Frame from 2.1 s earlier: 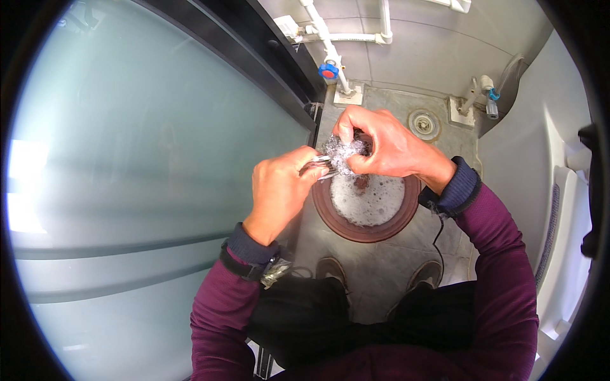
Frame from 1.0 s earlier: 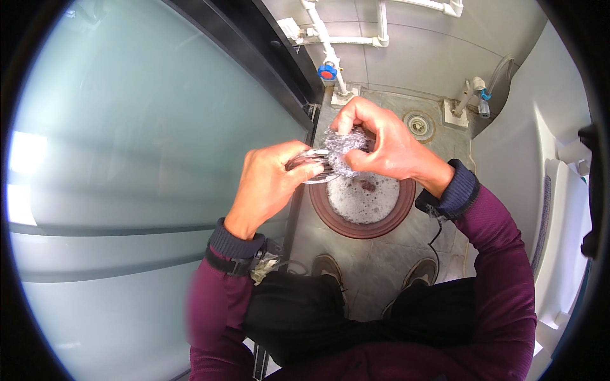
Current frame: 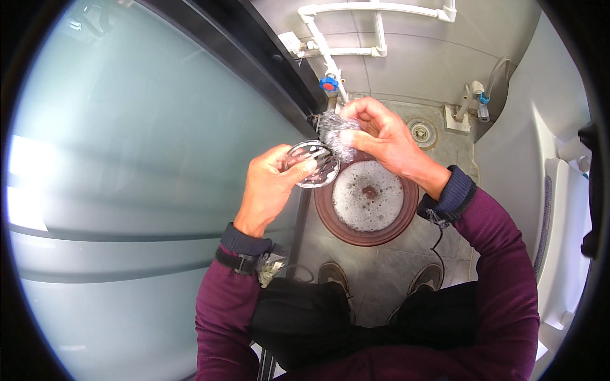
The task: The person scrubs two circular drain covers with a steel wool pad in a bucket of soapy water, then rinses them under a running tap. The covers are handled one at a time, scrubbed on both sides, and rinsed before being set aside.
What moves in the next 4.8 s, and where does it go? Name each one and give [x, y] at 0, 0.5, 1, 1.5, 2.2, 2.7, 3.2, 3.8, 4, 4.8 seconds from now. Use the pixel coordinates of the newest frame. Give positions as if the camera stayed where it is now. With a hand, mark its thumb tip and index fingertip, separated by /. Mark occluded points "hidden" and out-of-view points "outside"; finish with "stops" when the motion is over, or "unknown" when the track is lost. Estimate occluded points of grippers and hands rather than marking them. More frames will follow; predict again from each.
round slotted metal drain cover: [313, 164] [319, 163] [322, 177] [312, 167] [312, 166] [299, 175] [304, 169] [313, 172] [331, 195] [312, 189]
steel wool pad: [336, 133] [339, 139] [325, 150] [344, 159] [345, 165] [330, 167] [339, 166] [346, 177] [330, 168] [360, 194]
left hand: [313, 162]/[311, 156] [313, 155]/[316, 151] [310, 170]/[308, 160] [299, 161]/[298, 159] [298, 160]/[298, 149] [304, 182]/[300, 175] [310, 177]/[307, 158] [301, 166]/[297, 153] [315, 181]/[316, 171] [304, 180]/[301, 168]
right hand: [346, 135]/[341, 118] [341, 142]/[338, 124] [327, 152]/[328, 131] [344, 165]/[342, 144] [342, 164]/[340, 144] [333, 171]/[332, 150] [340, 169]/[342, 150] [343, 177]/[341, 162] [332, 171]/[330, 152] [362, 200]/[361, 196]

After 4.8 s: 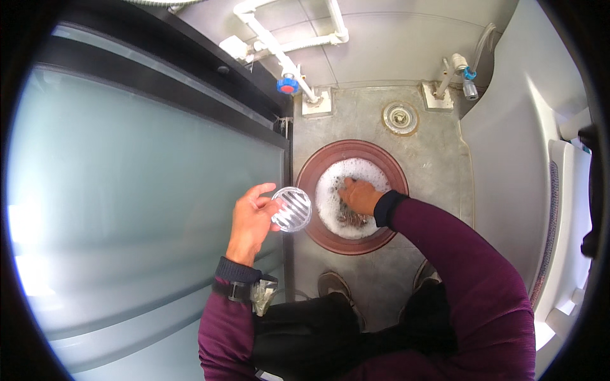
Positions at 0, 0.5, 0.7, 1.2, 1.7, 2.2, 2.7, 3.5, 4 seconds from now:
round slotted metal drain cover: [290, 209] [292, 206] [292, 199] [296, 182] [292, 190] [282, 173] [283, 207] [298, 206] [332, 213]
steel wool pad: [345, 194] [358, 225] [343, 209] [316, 162] [307, 177] [301, 194] hidden hidden [334, 195]
left hand: [279, 202]/[274, 187] [279, 199]/[278, 187] [277, 195]/[276, 183] [283, 189]/[285, 176] [289, 192]/[290, 181] [275, 187]/[274, 176] [272, 194]/[281, 188] [291, 198]/[299, 192] [327, 203]/[332, 195]
right hand: [348, 200]/[347, 197] [361, 214]/[355, 210] [338, 208]/[332, 195] [311, 166]/[314, 149] [306, 179]/[303, 157] [292, 197]/[294, 179] [314, 227]/[306, 219] [354, 216]/[349, 212] [341, 199]/[337, 185]

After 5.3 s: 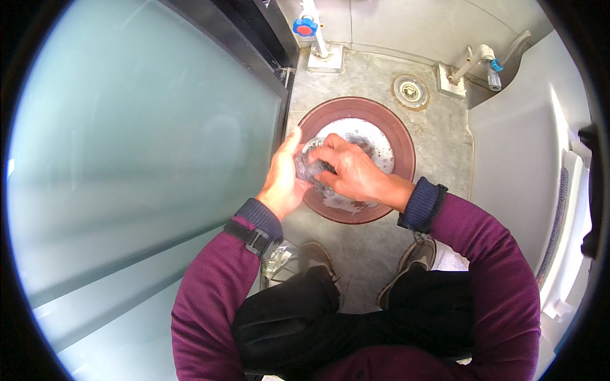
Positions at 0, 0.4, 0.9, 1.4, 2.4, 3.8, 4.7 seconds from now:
round slotted metal drain cover: [307, 164] [318, 157] [313, 156] [322, 175] [334, 200] [351, 112] [351, 112]
steel wool pad: [319, 166] [350, 145] [343, 162] [329, 168] [404, 181] hidden [366, 175]
small white round drain strainer: hidden hidden hidden hidden [324, 114] [324, 114] [304, 107]
reddish-brown plastic basin: [353, 160] [353, 160] [353, 160] [353, 160] [369, 202] [370, 161] [370, 161]
left hand: [294, 130]/[315, 140] [309, 149]/[318, 144] [287, 135]/[306, 141] [321, 164]/[331, 157] [336, 195]/[337, 192] [316, 130]/[320, 104] [312, 106]/[311, 106]
right hand: [324, 176]/[313, 161] [366, 147]/[356, 137] [355, 167]/[350, 156] [343, 167]/[334, 160] [418, 185]/[413, 177] [368, 201]/[363, 193] [373, 175]/[371, 169]

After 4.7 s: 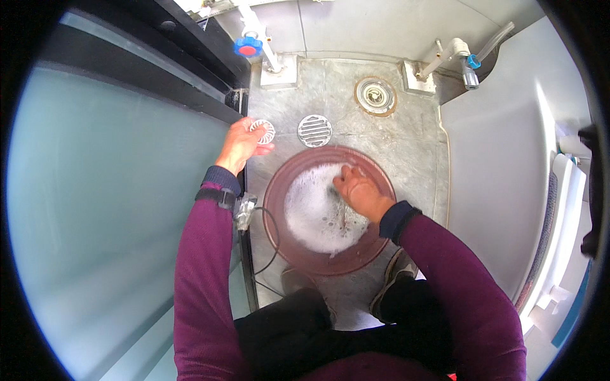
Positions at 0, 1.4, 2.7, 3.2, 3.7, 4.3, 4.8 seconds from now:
steel wool pad: [337, 191] [318, 168] hidden [313, 151] [340, 142] [319, 163] [305, 172]
small white round drain strainer: [261, 131] [309, 159] [307, 163] [306, 164] [305, 164] [298, 165] [301, 159]
left hand: [270, 129]/[269, 129] [302, 155]/[313, 148] [303, 172]/[306, 155] [311, 164]/[317, 150] [299, 169]/[305, 157] [296, 178]/[296, 166] [293, 155]/[304, 151]
right hand: [345, 190]/[342, 184] [320, 161]/[315, 149] [334, 197]/[323, 187] [319, 160]/[314, 146] [341, 143]/[341, 135] [319, 166]/[317, 155] [310, 178]/[306, 170]

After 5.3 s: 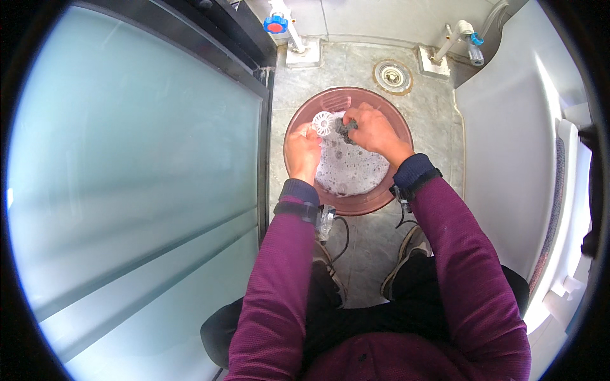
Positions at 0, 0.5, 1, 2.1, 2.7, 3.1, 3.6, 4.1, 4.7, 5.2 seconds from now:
steel wool pad: [346, 129] [345, 125] [353, 121] hidden [355, 127] [325, 143] [335, 134] [342, 124] [352, 109] [355, 110]
small white round drain strainer: [324, 124] [332, 136] [321, 144] hidden hidden hidden [319, 142] [319, 133] [335, 123] [324, 128]
left hand: [315, 127]/[321, 128] [324, 136]/[326, 138] [314, 143]/[312, 142] [318, 146]/[323, 143] [313, 163]/[311, 159] [315, 149]/[317, 142] [315, 138]/[319, 130] [313, 129]/[315, 123] [323, 110]/[325, 108] [313, 114]/[314, 91]
right hand: [351, 133]/[347, 124] [345, 125]/[345, 117] [360, 127]/[357, 117] [331, 151]/[330, 142] [354, 137]/[355, 135] [331, 151]/[329, 142] [336, 133]/[334, 120] [353, 164]/[356, 159] [357, 113]/[352, 99] [350, 113]/[357, 93]

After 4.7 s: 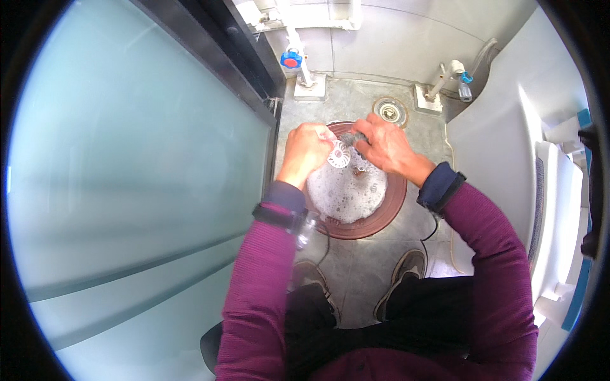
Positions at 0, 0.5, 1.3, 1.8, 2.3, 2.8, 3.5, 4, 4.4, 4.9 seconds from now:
steel wool pad: [354, 142] [358, 143] [360, 135] [380, 123] [362, 125] [361, 131] [377, 132] [368, 129] [381, 123] [352, 184]
small white round drain strainer: [337, 154] [330, 157] [336, 132] [345, 122] [342, 110] [343, 116] [352, 138] [350, 135] [347, 144] [332, 121]
left hand: [328, 142]/[329, 140] [322, 145]/[323, 124] [324, 131]/[334, 121] [331, 124]/[337, 115] [322, 119]/[326, 112] [327, 123]/[329, 114] [336, 131]/[341, 115] [338, 139]/[349, 121] [335, 144]/[348, 133] [317, 122]/[328, 112]
right hand: [358, 146]/[354, 133] [354, 145]/[360, 128] [360, 146]/[362, 128] [370, 127]/[377, 112] [367, 136]/[369, 121] [362, 142]/[363, 128] [371, 129]/[367, 118] [363, 140]/[368, 122] [379, 124]/[381, 115] [358, 186]/[357, 180]

